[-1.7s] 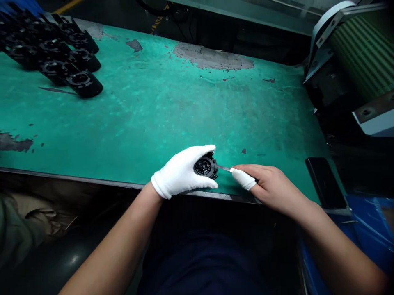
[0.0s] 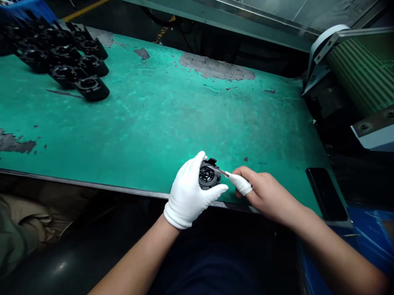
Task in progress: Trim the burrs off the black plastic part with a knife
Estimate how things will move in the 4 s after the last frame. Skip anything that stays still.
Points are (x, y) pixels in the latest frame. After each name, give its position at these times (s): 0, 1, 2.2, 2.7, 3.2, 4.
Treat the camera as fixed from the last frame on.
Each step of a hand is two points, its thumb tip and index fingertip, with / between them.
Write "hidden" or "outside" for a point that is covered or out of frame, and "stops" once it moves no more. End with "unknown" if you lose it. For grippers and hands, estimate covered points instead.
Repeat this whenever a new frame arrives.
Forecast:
right hand: (238, 182)/(230, 181) (242, 183)/(230, 185) (237, 177)/(222, 171) (236, 169)/(225, 167) (245, 176)/(232, 174) (246, 182)/(231, 176)

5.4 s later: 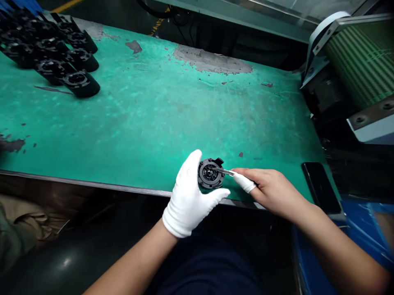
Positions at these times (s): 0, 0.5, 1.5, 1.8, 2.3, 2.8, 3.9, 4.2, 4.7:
small metal trimming knife: (228, 172) (229, 179) (231, 175) (232, 175) (235, 183) (230, 180) (225, 175) (226, 170) (233, 182)
left hand: (226, 192)/(201, 156) (227, 187)/(209, 157) (228, 192)/(205, 156) (229, 190)/(209, 158) (230, 189)/(211, 159) (232, 190)/(211, 158) (227, 183)/(216, 160) (230, 184)/(214, 158) (234, 186)/(213, 161)
right hand: (245, 182)/(230, 174) (251, 193)/(231, 180) (244, 184)/(233, 178) (246, 184)/(235, 177) (249, 195)/(235, 186) (243, 187)/(232, 180) (244, 181)/(232, 173) (241, 176)/(232, 168) (249, 191)/(240, 183)

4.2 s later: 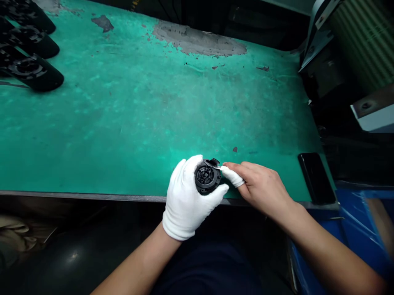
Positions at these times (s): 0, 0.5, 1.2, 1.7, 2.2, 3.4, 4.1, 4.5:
round black plastic part: (207, 176) (207, 178) (199, 177) (195, 171) (197, 177) (197, 178) (178, 167) (179, 166)
small metal trimming knife: (219, 169) (226, 181) (225, 182) (214, 178) (223, 181) (216, 193) (203, 167) (202, 165)
left hand: (223, 186)/(203, 159) (227, 188)/(203, 162) (214, 191)/(202, 156) (202, 193)/(203, 149) (211, 194)/(187, 153) (207, 193)/(189, 154) (192, 176)/(166, 140) (190, 172)/(169, 140)
right hand: (234, 175)/(225, 166) (243, 191)/(234, 182) (239, 189)/(229, 183) (235, 178)/(221, 173) (241, 193)/(224, 185) (235, 200)/(212, 191) (223, 168)/(209, 164) (225, 167)/(209, 161)

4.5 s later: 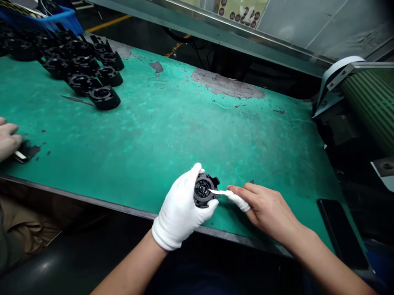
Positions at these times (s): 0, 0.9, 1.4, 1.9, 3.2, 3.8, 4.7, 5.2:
round black plastic part: (204, 190) (204, 191) (205, 190) (201, 196) (201, 194) (202, 193) (194, 194) (194, 194)
small metal trimming knife: (222, 193) (220, 189) (216, 188) (226, 201) (220, 204) (216, 205) (191, 253) (193, 231)
left hand: (213, 199)/(201, 166) (213, 199)/(199, 167) (214, 198)/(200, 168) (204, 204)/(200, 169) (211, 209)/(206, 169) (212, 211)/(208, 168) (203, 204)/(184, 173) (206, 203)/(184, 175)
right hand: (245, 199)/(229, 189) (238, 200)/(226, 188) (236, 199)/(224, 189) (243, 215)/(228, 206) (244, 223)/(219, 206) (244, 216)/(216, 204) (186, 278)/(185, 278) (201, 240)/(188, 262)

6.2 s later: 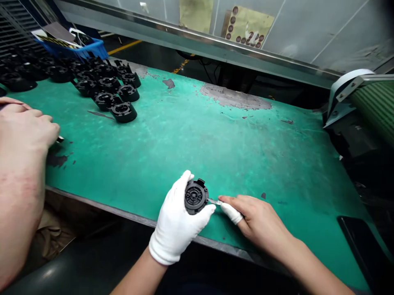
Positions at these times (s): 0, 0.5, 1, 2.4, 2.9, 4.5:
round black plastic part: (196, 197) (196, 195) (196, 196) (217, 245) (214, 242) (212, 248)
small metal trimming knife: (217, 202) (219, 200) (235, 180) (223, 254) (220, 251) (220, 249)
left hand: (210, 204)/(189, 174) (209, 203)/(191, 174) (209, 203)/(190, 173) (223, 249)/(215, 227) (221, 251)/(213, 229) (214, 256)/(214, 232)
right hand: (232, 210)/(218, 201) (236, 209)/(220, 198) (243, 191)/(234, 181) (231, 259)/(216, 269) (227, 254)/(225, 278) (226, 250)/(218, 271)

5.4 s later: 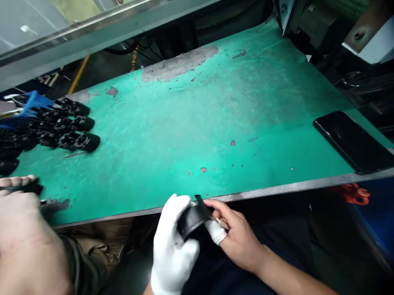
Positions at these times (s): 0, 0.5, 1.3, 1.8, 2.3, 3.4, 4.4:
round black plastic part: (194, 220) (194, 234) (190, 213) (189, 213) (190, 210) (189, 215) (188, 218)
small metal trimming knife: (211, 217) (211, 211) (204, 211) (205, 211) (206, 207) (202, 209) (199, 203)
left hand: (192, 235)/(185, 206) (212, 261)/(184, 207) (199, 215)/(190, 202) (198, 217)/(195, 205) (201, 213)/(196, 203) (200, 216)/(201, 212) (201, 217)/(198, 224)
right hand: (209, 226)/(203, 204) (196, 235)/(186, 214) (209, 217)/(208, 231) (209, 212)/(204, 226) (212, 207)/(208, 223) (209, 209)/(208, 225) (205, 205)/(205, 219)

